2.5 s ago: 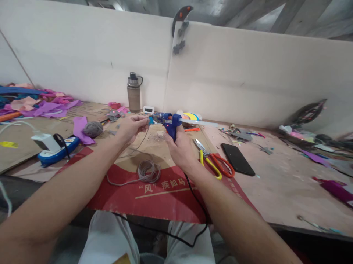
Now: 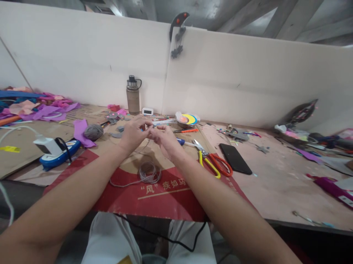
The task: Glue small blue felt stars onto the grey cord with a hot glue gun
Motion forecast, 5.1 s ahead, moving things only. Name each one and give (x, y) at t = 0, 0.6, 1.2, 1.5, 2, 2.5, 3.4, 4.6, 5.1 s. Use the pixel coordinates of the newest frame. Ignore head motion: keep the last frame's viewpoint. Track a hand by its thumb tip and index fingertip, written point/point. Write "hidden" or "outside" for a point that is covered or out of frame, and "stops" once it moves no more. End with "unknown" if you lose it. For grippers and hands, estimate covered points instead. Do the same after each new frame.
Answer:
small blue felt star: (150, 128) (155, 127) (156, 128) stops
left hand: (151, 127)/(154, 126) (154, 128)/(154, 126) (156, 130)/(156, 127) (154, 129)/(156, 128) (157, 127)/(156, 128) stops
right hand: (151, 130)/(160, 127) (159, 127)/(158, 128) stops

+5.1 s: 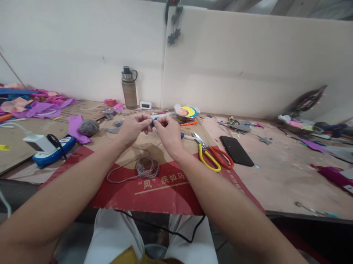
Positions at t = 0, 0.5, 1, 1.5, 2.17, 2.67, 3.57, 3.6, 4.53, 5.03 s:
blue hot glue gun: (182, 135) (182, 135) (182, 135) (182, 135) (182, 135) (182, 135) hidden hidden (173, 122) (164, 113)
small blue felt star: (154, 121) (155, 124) (155, 125) (155, 125) (146, 116) (139, 108) (137, 107) (137, 107) (134, 108) (139, 111)
left hand: (154, 120)/(152, 122) (154, 119)/(154, 123) (155, 122)/(154, 123) (156, 123)/(155, 125) (145, 114)/(143, 116) (137, 107)/(133, 110) (134, 108)/(131, 110) (134, 108)/(131, 110) (131, 108)/(129, 111) (137, 111)/(135, 113)
right hand: (155, 121)/(158, 124) (157, 121)/(157, 125) (157, 122)/(157, 126) (157, 124)/(157, 126) (151, 127)/(149, 129) (134, 147)/(137, 154) unknown

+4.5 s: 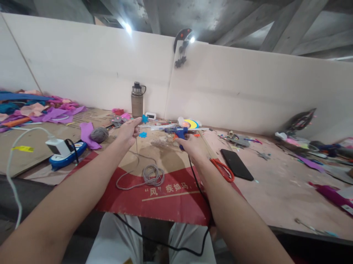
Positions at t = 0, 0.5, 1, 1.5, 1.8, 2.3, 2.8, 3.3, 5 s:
blue hot glue gun: (180, 133) (176, 127) (175, 127) (174, 127) (173, 127) (173, 127) (174, 127) (175, 127) hidden
small blue felt star: (145, 119) (149, 122) (152, 124) (154, 125) (154, 125) (154, 125) (154, 125) (154, 124) (158, 124)
left hand: (142, 119)/(140, 121) (147, 122)/(145, 123) (152, 123)/(148, 125) (152, 123)/(150, 126) (152, 123)/(150, 126) (153, 123)/(150, 126) (152, 123)/(150, 126) (153, 123)/(150, 127) (155, 124)/(154, 125)
right hand: (175, 139)/(178, 140) (170, 136)/(171, 130) (169, 136)/(172, 125) (168, 137)/(170, 128) (169, 137)/(170, 128) (168, 138)/(169, 128) (169, 137)/(170, 127) (170, 136)/(171, 126) unknown

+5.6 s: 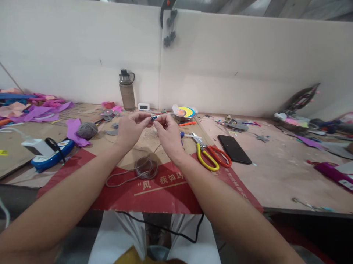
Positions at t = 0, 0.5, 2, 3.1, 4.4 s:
small blue felt star: (154, 118) (154, 119) (153, 125) (153, 124) (154, 127)
left hand: (152, 118)/(153, 118) (154, 119)/(154, 120) (154, 121)/(152, 122) (153, 121)/(151, 122) (151, 125)/(152, 125)

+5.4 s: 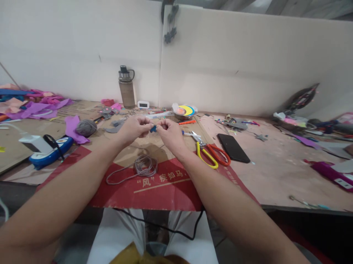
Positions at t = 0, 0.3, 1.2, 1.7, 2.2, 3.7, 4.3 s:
small blue felt star: (153, 128) (154, 128) (154, 128) (154, 129) (153, 128) (152, 126) (134, 114)
left hand: (154, 126)/(153, 128) (154, 125)/(154, 126) (156, 124)/(154, 129) (156, 126)/(154, 130) (154, 125)/(152, 128) (152, 125)/(153, 124) (135, 111)/(133, 112)
right hand: (158, 126)/(158, 129) (159, 126)/(159, 128) (159, 126)/(158, 128) (158, 127)/(158, 130) (158, 127)/(158, 124) (155, 128)/(159, 121) (130, 145)/(123, 140)

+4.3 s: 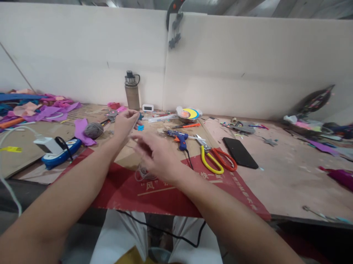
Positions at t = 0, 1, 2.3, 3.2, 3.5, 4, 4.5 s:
blue hot glue gun: (179, 138) (177, 134) (169, 117) stops
small blue felt star: (140, 117) (148, 118) (147, 116) stops
left hand: (140, 115)/(139, 115) (147, 116)/(147, 117) (145, 113)/(144, 115) (147, 114)/(145, 117) (146, 114)/(145, 116) stops
right hand: (136, 148)/(129, 143) (178, 137)/(178, 138) (165, 128)/(164, 119) (164, 130)/(165, 115) (165, 130)/(166, 117) (165, 130)/(167, 112) (165, 130)/(166, 113)

